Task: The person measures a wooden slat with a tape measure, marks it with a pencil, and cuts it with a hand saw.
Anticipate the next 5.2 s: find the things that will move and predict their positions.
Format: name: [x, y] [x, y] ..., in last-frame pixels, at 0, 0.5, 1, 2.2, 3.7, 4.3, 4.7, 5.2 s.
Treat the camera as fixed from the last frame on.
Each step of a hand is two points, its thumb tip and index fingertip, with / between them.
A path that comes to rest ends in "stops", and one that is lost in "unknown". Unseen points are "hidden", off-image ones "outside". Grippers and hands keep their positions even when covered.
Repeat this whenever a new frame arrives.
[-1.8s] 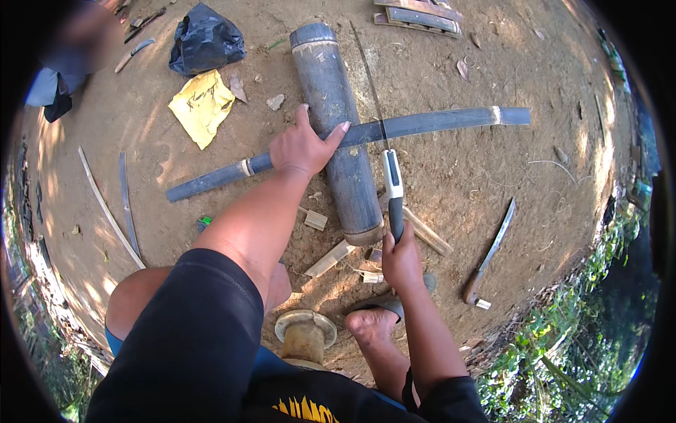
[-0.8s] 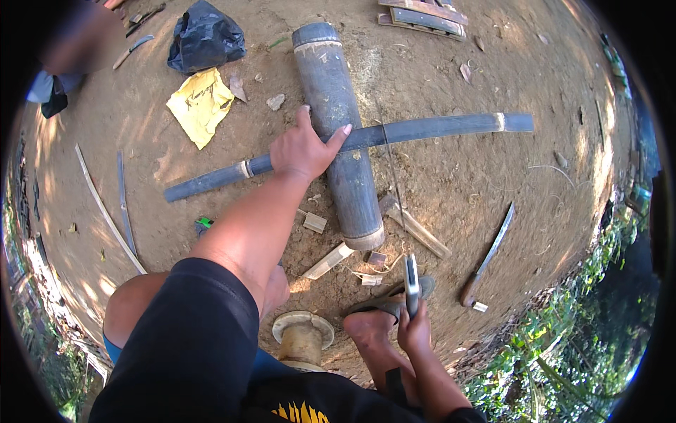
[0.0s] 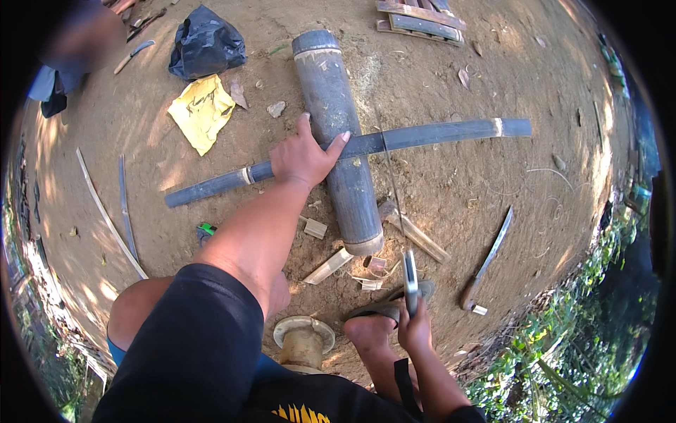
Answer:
hand saw with white and black handle: [407, 254] [408, 263] [408, 212] [408, 234] [413, 241] [399, 208] [395, 189] [411, 243]
right hand: [398, 297]/[409, 286] [400, 309]/[412, 300] [401, 280]/[414, 271] [401, 283]/[412, 279] [403, 279]/[415, 273] [397, 275]/[409, 271] [394, 263]/[407, 261] [398, 291]/[411, 287]

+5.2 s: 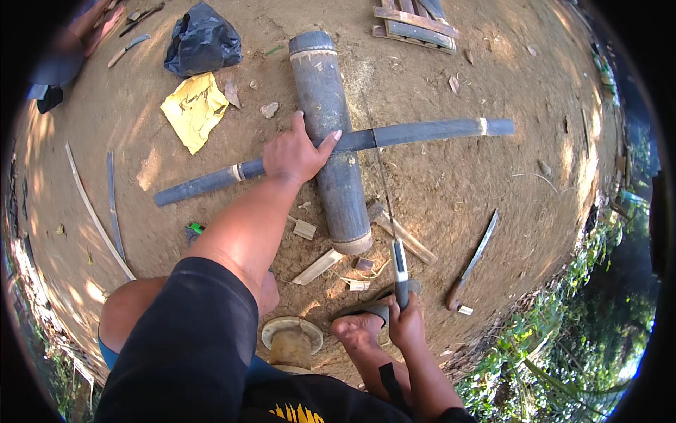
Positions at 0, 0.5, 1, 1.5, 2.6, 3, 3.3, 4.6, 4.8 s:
hand saw with white and black handle: [397, 243] [394, 235] [383, 171] [450, 188] [444, 192] stops
long dark bamboo slat: [334, 143] [326, 143] [272, 162] [270, 164] [273, 161] [262, 162] [274, 145] outside [56, 262]
short bamboo slat piece: hidden hidden [427, 130] [427, 130] [420, 163] [430, 223] [524, 159] hidden [582, 393]
left hand: [334, 134]/[294, 115] [335, 136]/[296, 117] [337, 137]/[298, 118] [333, 134]/[295, 114] [311, 131]/[291, 113] [323, 134]/[299, 114] [325, 134]/[313, 139] unknown
right hand: [385, 290]/[398, 287] [388, 287]/[400, 285] [384, 236]/[391, 238] [441, 245]/[455, 244] [367, 185]/[371, 186] [384, 263]/[388, 261] [393, 190]/[401, 184] outside [480, 358]/[466, 354]

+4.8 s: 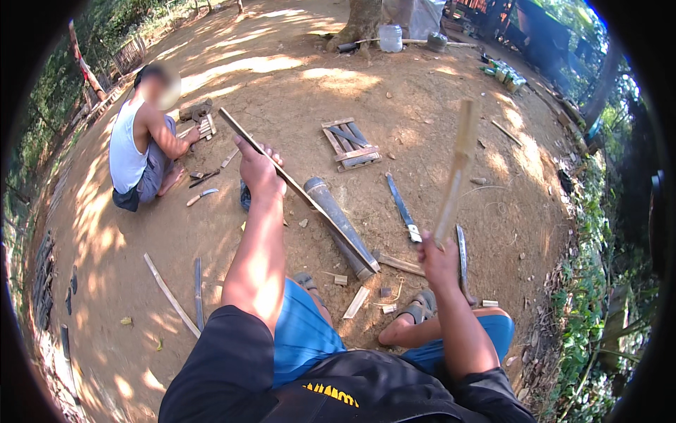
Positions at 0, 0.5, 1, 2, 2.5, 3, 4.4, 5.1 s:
long dark bamboo slat: [290, 182] [334, 188] [347, 178] [354, 173] [358, 182] [339, 179] [355, 182] [393, 229]
short bamboo slat piece: [456, 178] [437, 207] [360, 179] [354, 169] [352, 175] [333, 171] [310, 156] [332, 232]
left hand: [238, 138]/[265, 148] [292, 132]/[311, 138] [314, 137]/[356, 140] [323, 140]/[363, 148] [330, 140]/[353, 144] [265, 130]/[287, 130] [279, 134]/[301, 138] [359, 249]/[360, 217]
right hand: [428, 232]/[425, 240] [440, 260]/[452, 242] [383, 240]/[397, 216] [375, 238]/[393, 211] [375, 237]/[393, 206] [404, 234]/[420, 205] [377, 197]/[378, 185] [378, 228]/[378, 226]

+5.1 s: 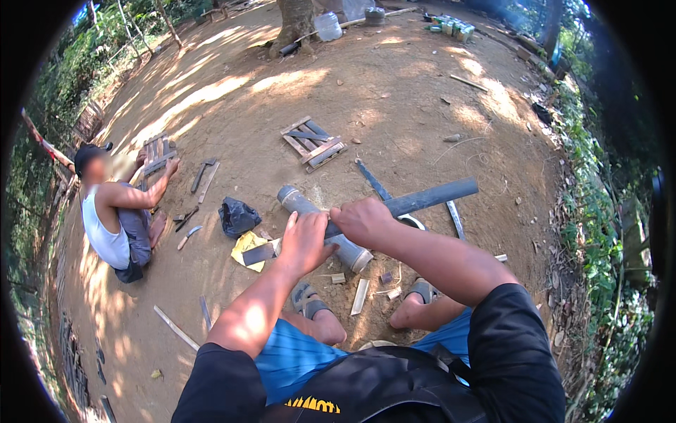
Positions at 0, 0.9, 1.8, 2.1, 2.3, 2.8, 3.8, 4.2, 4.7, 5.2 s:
hand saw with white and black handle: [389, 201] [389, 201] [351, 188] [372, 190] [375, 184] [336, 211] [348, 217] [355, 225] [337, 206] [335, 204]
long dark bamboo slat: [361, 218] [323, 227] [337, 226] stops
short bamboo slat piece: [294, 242] [304, 254] [315, 249] stops
left hand: [334, 249]/[325, 217] [320, 245]/[308, 247] [328, 242]/[313, 247] [326, 245]/[313, 250] stops
right hand: [345, 222]/[346, 220] [419, 270]/[423, 244] [424, 231]/[425, 215] [436, 231]/[437, 222] [426, 231]/[429, 228] [382, 261]/[388, 259] [375, 255]/[385, 258] [376, 259]/[387, 260] [368, 252]/[378, 252] [364, 252]/[376, 252]

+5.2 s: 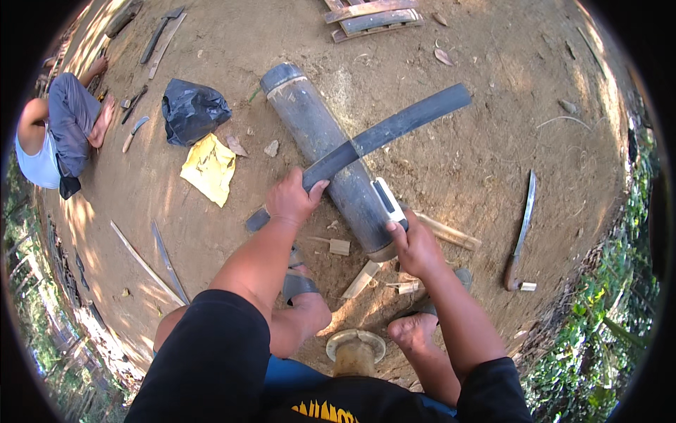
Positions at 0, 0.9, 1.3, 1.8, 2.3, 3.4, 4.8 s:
hand saw with white and black handle: [380, 187] [406, 243] [415, 248] [415, 242] [375, 171] [387, 237] [384, 200]
long dark bamboo slat: [351, 150] [345, 152] [344, 154] [351, 153] [353, 149] [369, 205] [340, 139]
short bamboo slat piece: [301, 183] [293, 186] [294, 186] [300, 187] [302, 184] [310, 214] [292, 179]
left hand: [324, 184]/[298, 184] [323, 182]/[297, 181] [326, 179]/[298, 178] [329, 186]/[302, 184] [328, 184]/[302, 183] [341, 222]/[315, 210] [316, 169]/[291, 171]
right hand: [391, 234]/[405, 229] [406, 273]/[417, 262] [415, 272]/[424, 261] [412, 266]/[423, 257] [392, 233]/[406, 230] [390, 272]/[403, 272] [392, 238]/[407, 230]

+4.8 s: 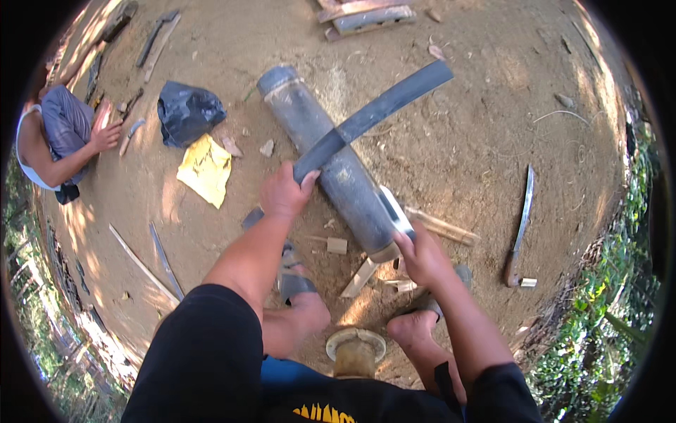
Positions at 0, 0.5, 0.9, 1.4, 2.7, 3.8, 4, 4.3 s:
hand saw with white and black handle: [386, 197] [413, 246] [419, 251] [371, 163] [422, 249] [461, 177] [469, 174] [469, 174]
long dark bamboo slat: [340, 136] [342, 137] [345, 139] [350, 135] [343, 135] [348, 160] [337, 153] [314, 141]
short bamboo slat piece: [293, 177] [293, 177] [294, 179] [301, 173] [293, 174] [302, 184] [291, 185] [273, 190]
left hand: [317, 166]/[291, 169] [318, 174]/[292, 176] [317, 173]/[291, 176] [320, 166]/[294, 169] [315, 171]/[289, 174] [326, 186]/[304, 183] [313, 186]/[295, 186] [294, 187]/[281, 196]
right hand: [394, 236]/[408, 227] [407, 264]/[418, 260] [410, 267]/[421, 261] [384, 213]/[401, 214] [404, 252]/[418, 250] [453, 211]/[468, 213] [424, 192]/[447, 162] [353, 174]/[364, 145]

